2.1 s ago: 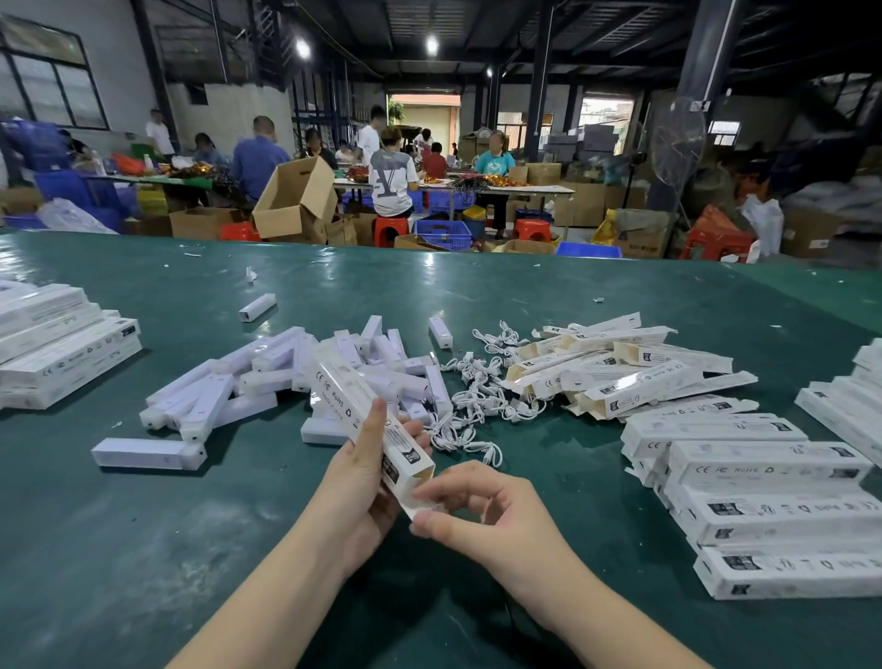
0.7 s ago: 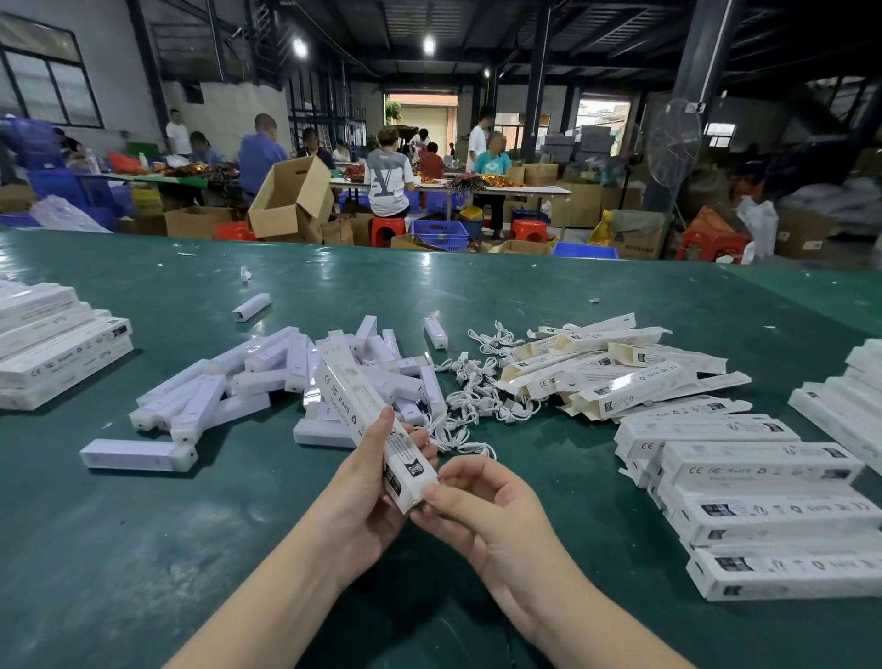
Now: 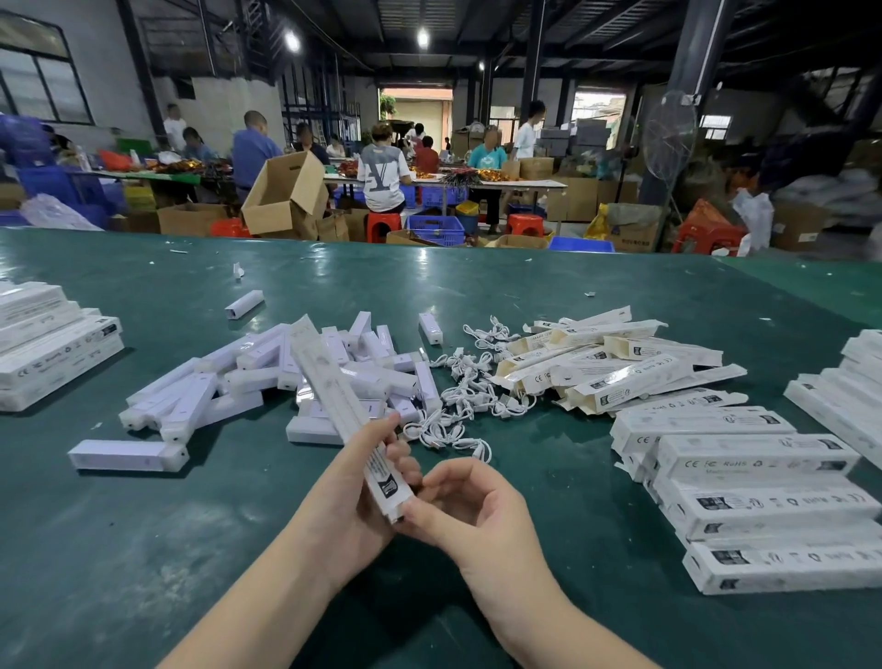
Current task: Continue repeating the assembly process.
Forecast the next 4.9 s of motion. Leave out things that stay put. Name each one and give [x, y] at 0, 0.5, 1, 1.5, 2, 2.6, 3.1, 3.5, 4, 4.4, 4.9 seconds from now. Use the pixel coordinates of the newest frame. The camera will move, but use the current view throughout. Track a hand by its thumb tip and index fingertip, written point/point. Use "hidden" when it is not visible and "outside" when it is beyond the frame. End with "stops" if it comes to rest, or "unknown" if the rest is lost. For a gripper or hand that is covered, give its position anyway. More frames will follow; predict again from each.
white printed lamp box: [350, 418] [393, 430] [385, 424] [368, 392] [413, 399] [413, 434] [402, 436] [406, 434] [417, 424] [419, 427] [403, 419]
white bar lamp: [322, 430] [322, 430] [322, 430] [352, 433] [407, 455] [567, 381] [534, 410] [529, 417] hidden hidden hidden
left hand: [408, 413]/[403, 430] [440, 449]/[422, 478] [436, 442]/[423, 462] [362, 442]/[344, 410] [395, 476]/[375, 478] [373, 459]/[357, 476] [361, 452]/[347, 461] [352, 460]/[351, 454] [380, 453]/[363, 465] [375, 455]/[364, 457] [395, 442]/[361, 421]
right hand: [396, 513]/[417, 491] [370, 525]/[395, 458] [378, 524]/[400, 451] [438, 478]/[427, 456] [441, 469]/[454, 417] [559, 388]/[587, 364] [535, 413]/[551, 389] [531, 415]/[550, 383] [504, 422]/[498, 388] [505, 414]/[502, 408] [499, 420]/[497, 409]

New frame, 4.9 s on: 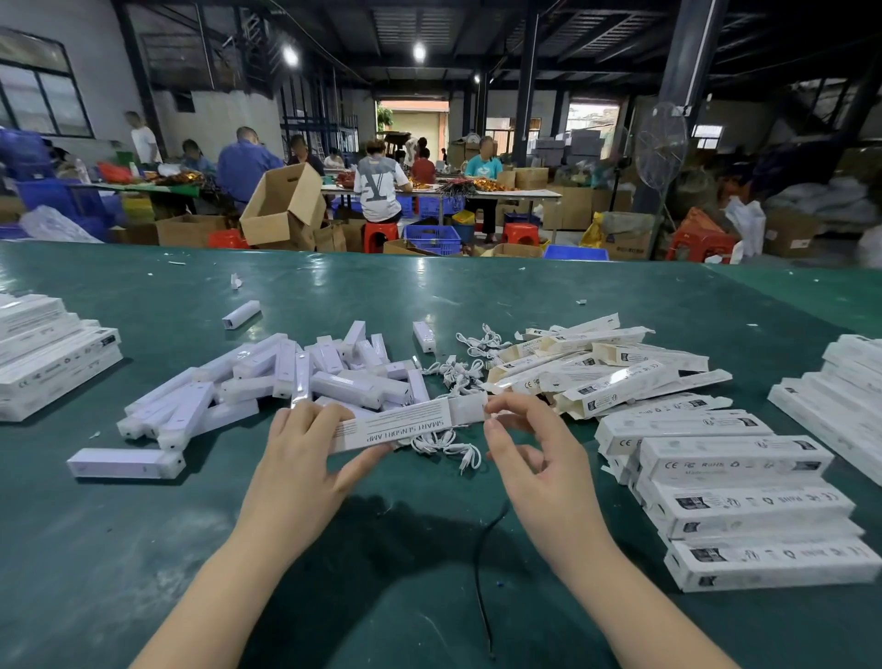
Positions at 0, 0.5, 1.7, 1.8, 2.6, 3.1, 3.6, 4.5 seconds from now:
white printed lamp box: [393, 425] [400, 438] [352, 386] [341, 392] [351, 415] [408, 439] [410, 451] [410, 442]
coiled white cable: [459, 454] [459, 454] [458, 452] [457, 467] [430, 482] [501, 392] [478, 431] hidden
left hand: [385, 447]/[353, 428] [397, 442]/[355, 432] [383, 413]/[376, 445] [389, 422]/[379, 444] [430, 474]/[401, 470] [377, 461]/[355, 476] [362, 466]/[354, 476] [370, 470]/[355, 476]
right hand: [485, 424]/[481, 413] [476, 428]/[473, 428] [453, 493]/[453, 438] [453, 489]/[458, 478] [425, 501]/[414, 457] [508, 400]/[509, 372] [475, 436]/[484, 423] [466, 437]/[463, 407]

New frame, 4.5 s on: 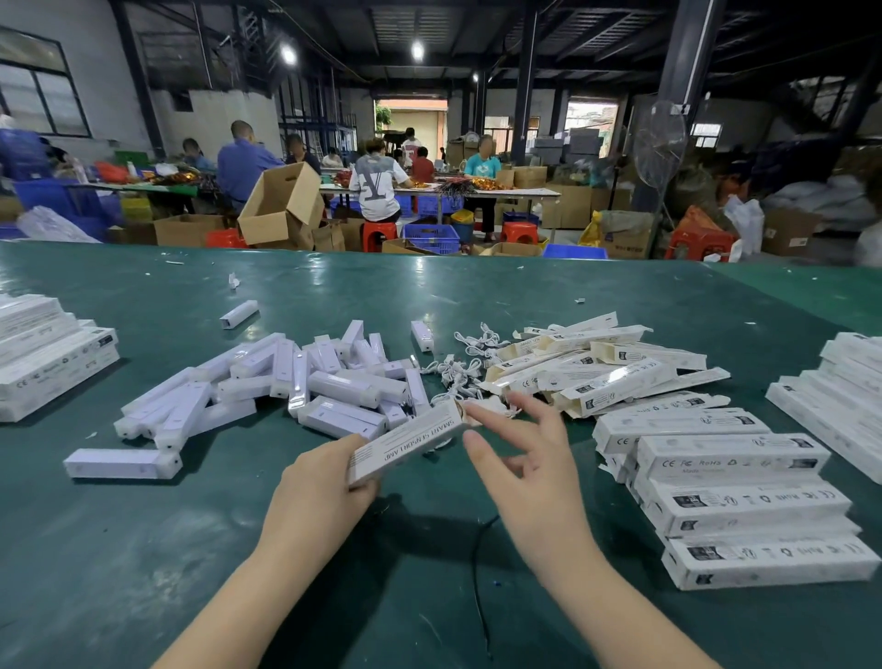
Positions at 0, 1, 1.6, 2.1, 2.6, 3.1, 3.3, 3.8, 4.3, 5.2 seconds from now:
white printed lamp box: [407, 441] [415, 453] [423, 452] [436, 428] [581, 449] [627, 463] [665, 469] [711, 481] stops
white printed lamp box: [613, 385] [613, 385] [613, 385] [613, 385] [613, 385] [613, 385] [613, 385] [613, 385] [613, 385] [537, 367]
left hand: [367, 469]/[353, 475] [369, 471]/[364, 475] [379, 493]/[376, 492] [388, 464]/[396, 404] [418, 469]/[401, 398] [391, 470]/[410, 433] [391, 471]/[413, 439] [397, 479]/[421, 465] [409, 487]/[431, 485] [398, 462]/[422, 457]
right hand: [463, 436]/[459, 406] [482, 418]/[476, 404] [455, 445]/[461, 389] [477, 424]/[512, 376] [515, 423]/[509, 421] [501, 433]/[523, 429] [530, 440]/[530, 434] [584, 428]/[520, 424] [482, 404]/[534, 384] [447, 397]/[485, 354]

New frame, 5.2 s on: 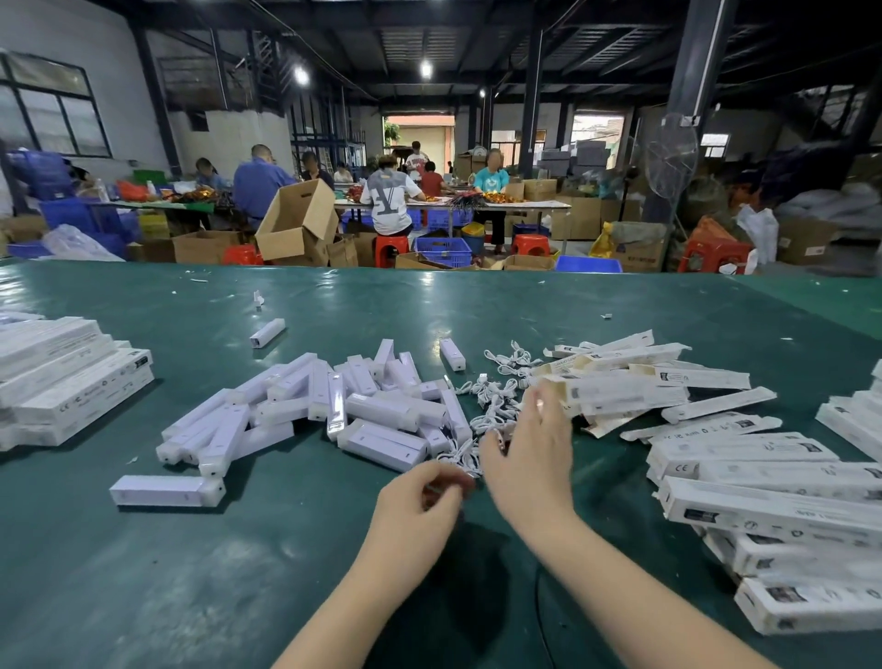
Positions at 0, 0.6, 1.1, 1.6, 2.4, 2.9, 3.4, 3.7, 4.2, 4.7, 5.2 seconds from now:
white printed lamp box: [599, 396] [386, 465] [382, 478] [388, 473] [397, 481] [434, 489] [330, 466] [301, 463] [328, 405] [466, 461] [473, 483]
white bar lamp: [387, 436] [387, 436] [387, 436] [387, 436] [387, 436] [387, 436] [387, 436] [377, 439] [476, 477] [629, 426] [589, 439]
left hand: [449, 492]/[474, 488] [368, 411]/[410, 432] [417, 444]/[407, 468] [414, 442]/[406, 465] [417, 440]/[409, 469] [460, 466]/[448, 467] [321, 438]/[339, 434] [305, 444]/[311, 437] [374, 419]/[365, 435] [465, 492]/[420, 484] [468, 503]/[431, 516]
right hand: [495, 423]/[531, 378] [463, 527]/[454, 536] [428, 548]/[439, 551] [427, 548]/[442, 550] [444, 537]/[462, 538] [413, 588]/[470, 513] [397, 488]/[407, 434] [382, 484]/[380, 435] [490, 486]/[476, 490] [607, 444]/[674, 359] [567, 467]/[614, 386]

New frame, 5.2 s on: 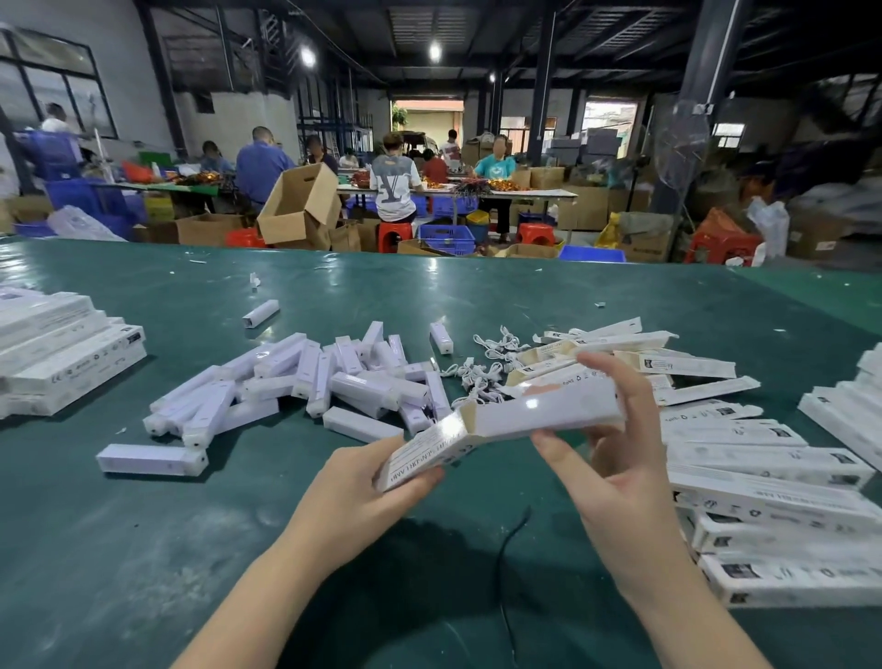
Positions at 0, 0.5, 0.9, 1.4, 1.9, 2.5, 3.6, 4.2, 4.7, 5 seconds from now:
white printed lamp box: [427, 450] [449, 467] [446, 465] [436, 461] [418, 422] [319, 406] [399, 457] [389, 458] [440, 467] [441, 475]
coiled white cable: [449, 438] [449, 438] [449, 438] [449, 438] [449, 438] [448, 439] [449, 474] [463, 464] [509, 442] [498, 461]
left hand: [434, 475]/[400, 488] [454, 493]/[429, 499] [454, 485]/[424, 505] [453, 491]/[429, 494] [433, 454]/[405, 469] [354, 401]/[343, 430] [449, 479]/[437, 480] [440, 457]/[429, 467] [410, 486]/[394, 491] [412, 489]/[390, 492]
right hand: [528, 440]/[571, 360] [534, 426]/[608, 340] [552, 424]/[604, 350] [531, 432]/[588, 360] [482, 465]/[482, 399] [450, 458]/[446, 456] [433, 512]/[429, 445] [462, 470]/[460, 461] [504, 448]/[511, 437] [501, 471]/[491, 460]

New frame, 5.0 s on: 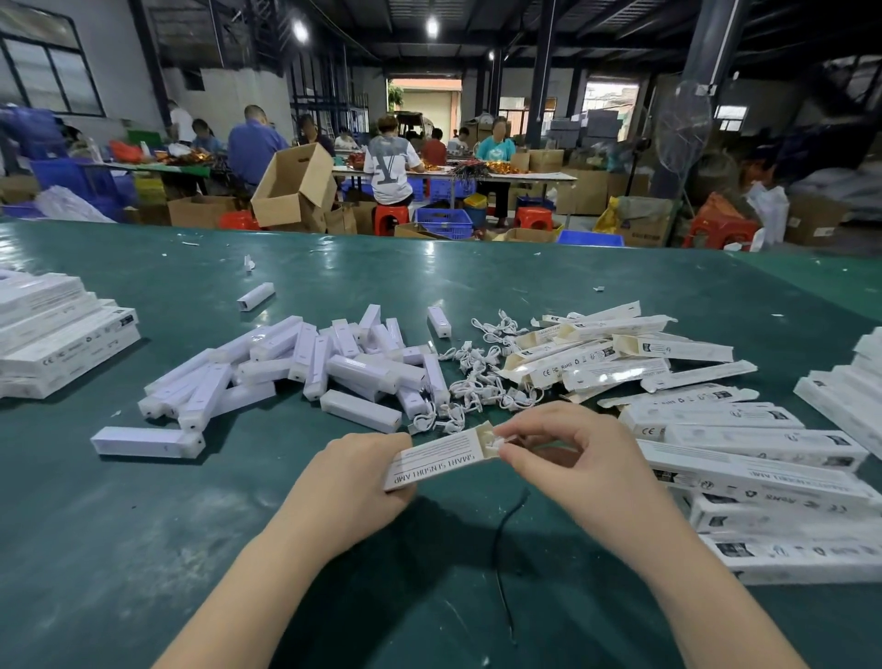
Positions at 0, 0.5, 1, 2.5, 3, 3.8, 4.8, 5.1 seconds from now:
white printed lamp box: [438, 457] [444, 462] [438, 448] [444, 446] [510, 434] [722, 584] [794, 531] [792, 525]
left hand: [409, 470]/[388, 473] [420, 472]/[391, 482] [421, 464]/[400, 477] [427, 477]/[420, 476] [486, 479]/[485, 430] [466, 485]/[485, 490] [452, 479]/[471, 487] [456, 483]/[471, 489]
right hand: [499, 452]/[489, 442] [491, 440]/[494, 434] [500, 448]/[486, 407] [468, 449]/[466, 397] [512, 411]/[511, 384] [672, 593]/[718, 458] [856, 555]/[822, 514] [635, 367]/[615, 360]

